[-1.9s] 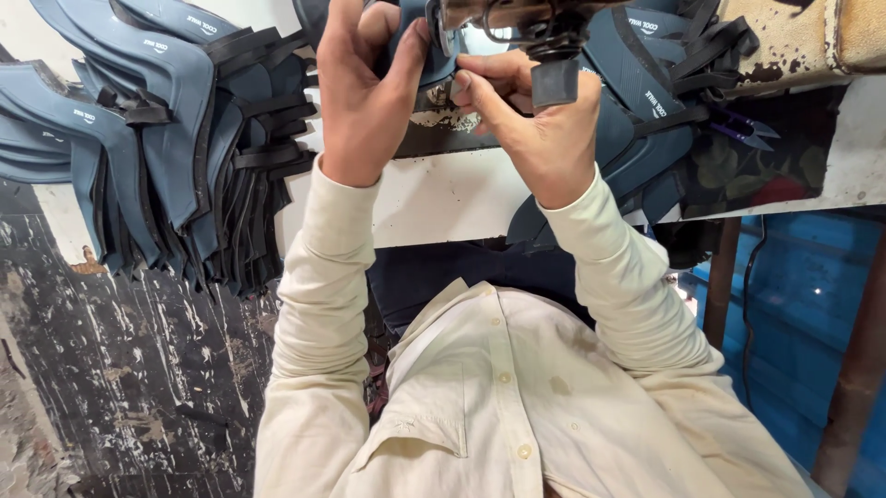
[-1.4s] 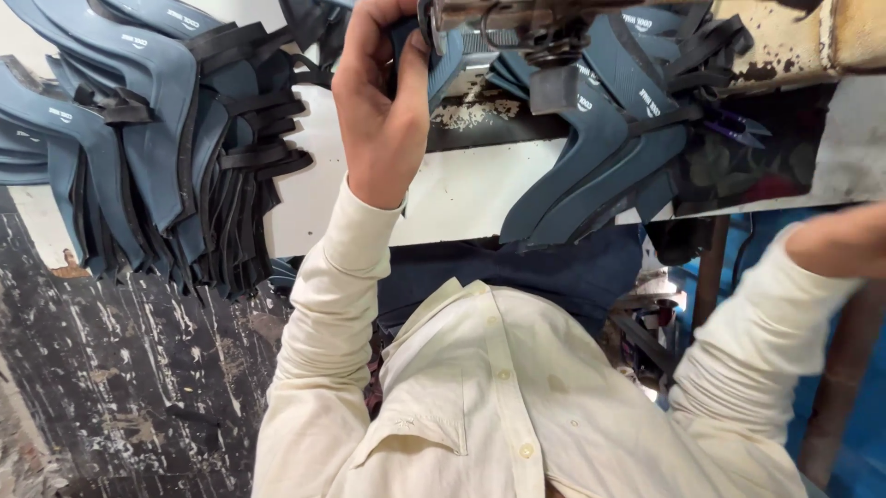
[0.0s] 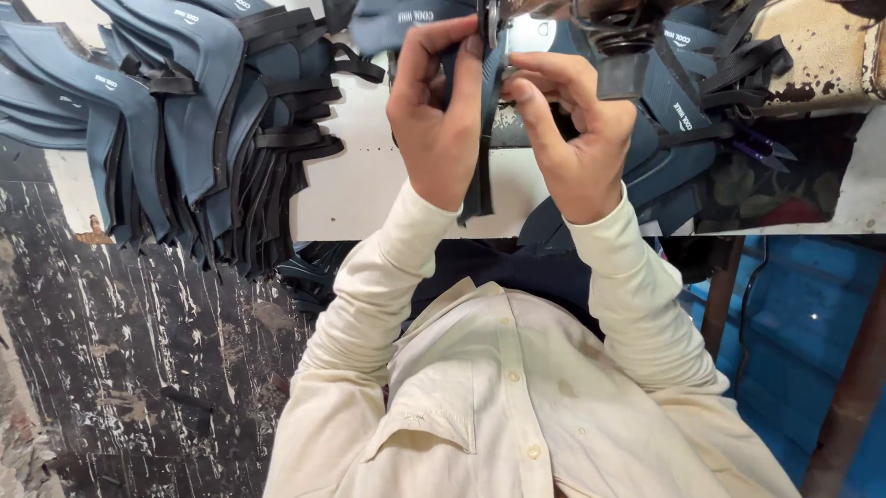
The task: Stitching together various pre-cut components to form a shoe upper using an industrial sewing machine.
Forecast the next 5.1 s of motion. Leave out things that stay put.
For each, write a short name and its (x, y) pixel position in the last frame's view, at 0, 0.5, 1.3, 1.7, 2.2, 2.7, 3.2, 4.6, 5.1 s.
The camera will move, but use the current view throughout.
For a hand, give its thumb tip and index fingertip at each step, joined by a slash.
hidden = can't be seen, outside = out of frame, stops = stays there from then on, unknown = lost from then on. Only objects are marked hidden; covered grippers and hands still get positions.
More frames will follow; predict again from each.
blue V-shaped shoe upper piece: (468, 62) (469, 67) (477, 48) (462, 11) (462, 37) hidden hidden hidden hidden
blue V-shaped shoe upper piece: (676, 102) (676, 102) (676, 102) (654, 63) (513, 170) (511, 180) (505, 156) (498, 30) (493, 54)
left hand: (473, 52)/(472, 36) (477, 103)/(444, 53) (470, 98)/(438, 23) (464, 43)/outside (467, 167)/(441, 105) (485, 144)/(458, 81) (487, 139)/(442, 65) (470, 19)/outside (465, 33)/(474, 9)
right hand: (521, 88)/(523, 60) (502, 79)/(501, 59) (508, 83)/(507, 60) (587, 111)/(613, 64) (512, 200)/(541, 161) (512, 109)/(508, 85) (508, 85)/(502, 59) (523, 72)/(514, 53) (884, 146)/(883, 127)

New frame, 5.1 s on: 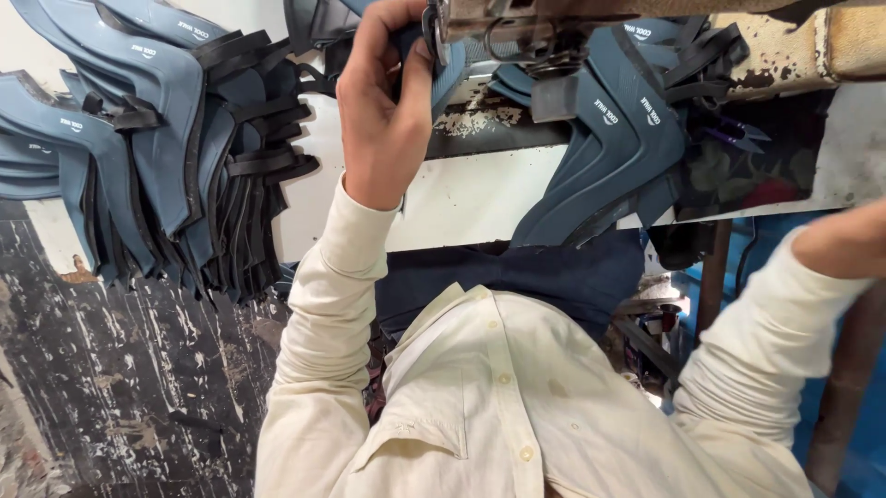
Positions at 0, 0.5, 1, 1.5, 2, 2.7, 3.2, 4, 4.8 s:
blue V-shaped shoe upper piece: (443, 72) (448, 77) (412, 40) (438, 82) (436, 87) (441, 72) (423, 66) hidden hidden
blue V-shaped shoe upper piece: (642, 105) (642, 105) (642, 105) (642, 105) (642, 105) (648, 106) (674, 107) (483, 179) (441, 103)
left hand: (424, 46)/(430, 22) (433, 51)/(435, 28) (432, 56)/(437, 17) (443, 67)/(438, 56) (449, 101)/(419, 54) (433, 107)/(398, 38) (430, 113)/(405, 66) (449, 107)/(417, 56) (430, 117)/(405, 54)

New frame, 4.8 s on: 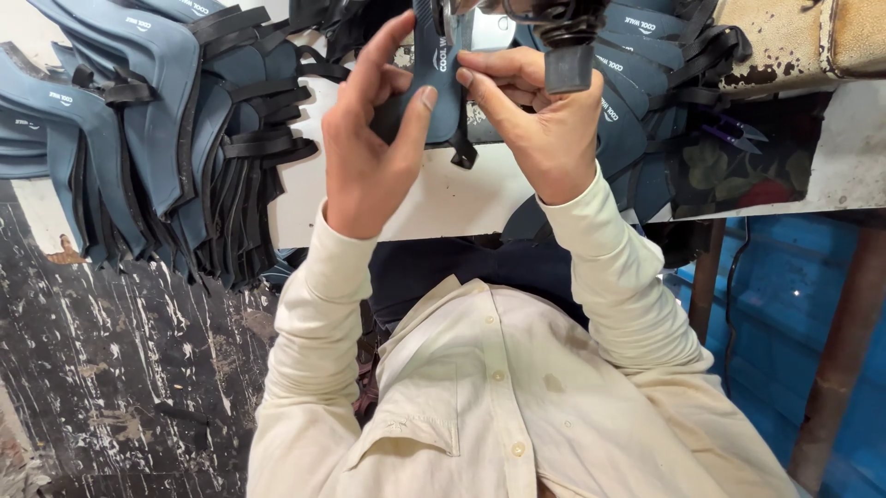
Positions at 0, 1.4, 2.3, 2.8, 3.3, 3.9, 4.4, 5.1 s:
blue V-shaped shoe upper piece: (438, 80) (446, 54) (447, 70) (446, 81) (444, 56) (430, 26) hidden hidden
blue V-shaped shoe upper piece: (619, 116) (619, 116) (619, 116) (619, 116) (625, 99) (476, 137) (478, 157) (448, 74)
left hand: (426, 97)/(402, 28) (429, 36)/(425, 15) (444, 65)/(435, 30) (455, 133)/(409, 73) (435, 104)/(402, 36) (455, 136)/(423, 79) (439, 85)/(415, 27) (427, 93)/(405, 27)

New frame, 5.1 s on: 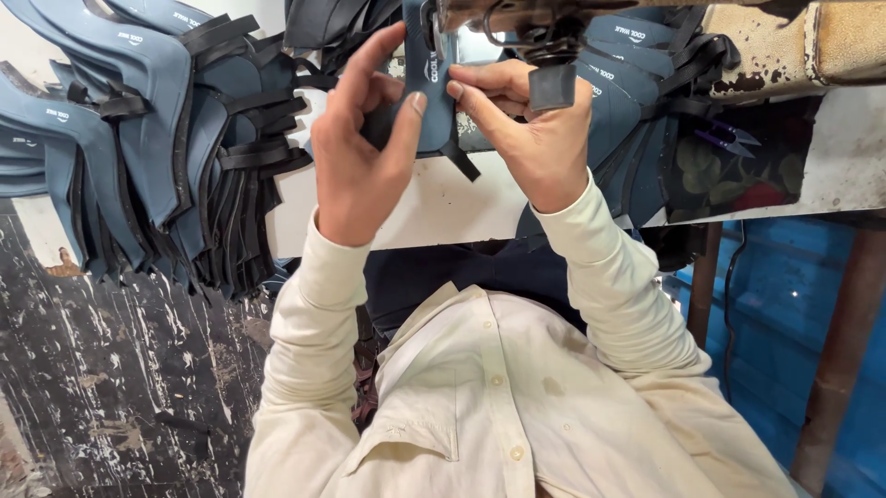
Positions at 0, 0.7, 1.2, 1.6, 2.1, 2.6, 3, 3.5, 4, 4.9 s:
blue V-shaped shoe upper piece: (431, 83) (440, 64) (409, 10) (418, 47) (425, 50) (423, 71) (437, 81) (409, 53) (411, 37) hidden
blue V-shaped shoe upper piece: (609, 105) (609, 105) (609, 105) (609, 105) (609, 105) (609, 105) (609, 105) (602, 129) (458, 180) (429, 98)
left hand: (416, 101)/(392, 37) (424, 44)/(419, 1) (415, 10)/outside (417, 52)/(416, 12) (432, 40)/(431, 27) (429, 93)/(402, 48) (442, 159)/(400, 95) (408, 92)/(379, 29) (442, 127)/(412, 78) (423, 128)/(395, 65)
right hand: (460, 90)/(458, 67) (484, 72)/(474, 51) (858, 141)/(854, 129) unknown

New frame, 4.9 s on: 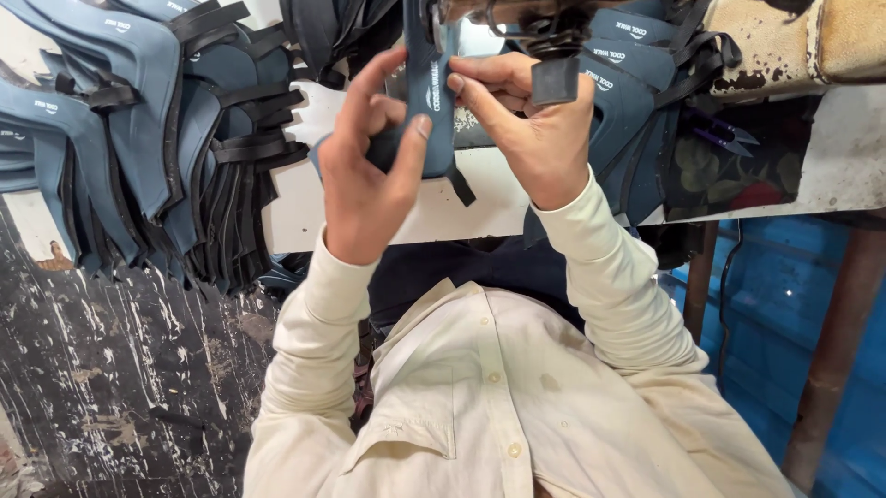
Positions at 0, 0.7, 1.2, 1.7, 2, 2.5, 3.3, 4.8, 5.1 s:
blue V-shaped shoe upper piece: (432, 94) (449, 29) (427, 37) (426, 33) (400, 14) (406, 78) (436, 81) hidden hidden
blue V-shaped shoe upper piece: (616, 97) (616, 97) (616, 97) (616, 97) (616, 97) (616, 97) (594, 87) (438, 141) (430, 91)
left hand: (422, 124)/(394, 59) (416, 4)/outside (411, 27)/outside (430, 48)/(425, 3) (423, 35)/outside (430, 84)/(420, 41) (435, 132)/(396, 69) (439, 172)/(394, 101) (418, 119)/(392, 54)
right hand: (461, 83)/(457, 60) (466, 72)/(459, 56) (814, 132)/(812, 135) (866, 174)/(842, 193) (784, 180)/(816, 148) (466, 94)/(464, 66) (563, 97)/(587, 53) (466, 93)/(458, 69) (461, 89)/(456, 64)

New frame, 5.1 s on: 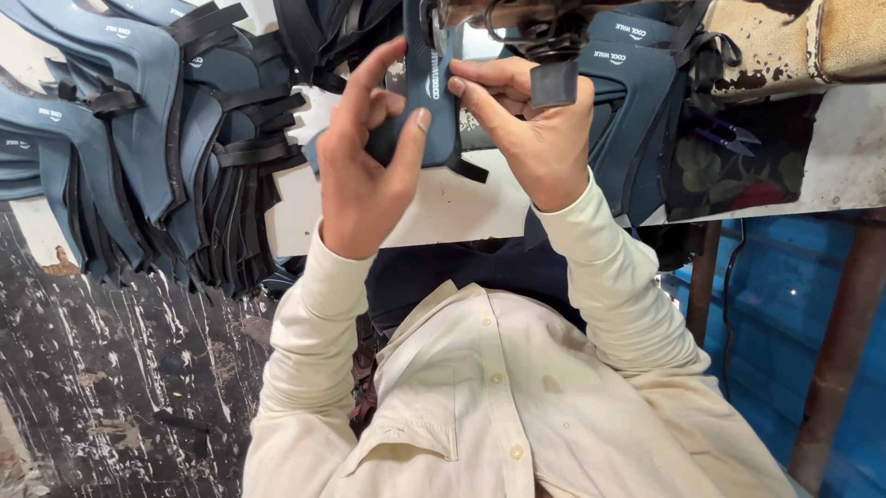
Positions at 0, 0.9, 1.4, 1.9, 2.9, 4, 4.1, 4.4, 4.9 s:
blue V-shaped shoe upper piece: (431, 86) (432, 58) (399, 23) (416, 44) (443, 92) (384, 20) stops
left hand: (418, 116)/(392, 51) (425, 37)/(422, 6) (407, 15)/(399, 13) (416, 38)/(412, 7) (431, 80)/(407, 40) (369, 60)/(349, 15) (369, 48)/(343, 8) outside (387, 193)/(360, 166)
right hand: (462, 86)/(456, 61) (550, 59)/(549, 49) unknown

